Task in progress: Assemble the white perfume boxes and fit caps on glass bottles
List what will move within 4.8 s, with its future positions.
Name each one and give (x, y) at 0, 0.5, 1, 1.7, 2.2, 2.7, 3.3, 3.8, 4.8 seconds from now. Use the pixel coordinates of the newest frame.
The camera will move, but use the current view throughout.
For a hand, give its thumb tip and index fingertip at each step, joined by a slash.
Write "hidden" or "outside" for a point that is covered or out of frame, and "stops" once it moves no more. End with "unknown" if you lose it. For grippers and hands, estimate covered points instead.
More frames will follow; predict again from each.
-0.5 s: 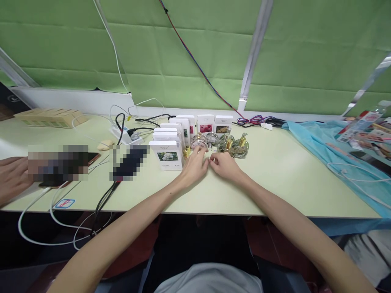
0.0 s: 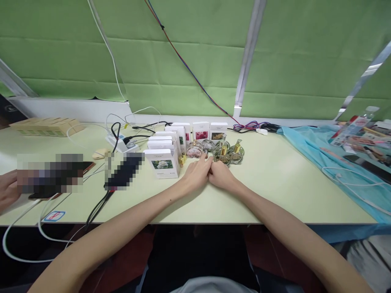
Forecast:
round glass perfume bottle with greenish contents: (208, 146) hidden hidden hidden (208, 157) (204, 159) (205, 162) stops
left hand: (203, 168)/(210, 163) (206, 144)/(212, 140) (209, 143)/(212, 142) (210, 149)/(212, 148) (207, 157)/(212, 155) (205, 164)/(207, 150) (201, 169)/(202, 152) (192, 166)/(202, 156) (193, 168)/(201, 163)
right hand: (210, 172)/(207, 173) (207, 170)/(205, 173) (207, 171)/(203, 173) (207, 171)/(203, 173) (212, 163)/(212, 165) (217, 162)/(212, 159) (218, 162)/(213, 157) (218, 163)/(212, 160) (219, 166)/(212, 161)

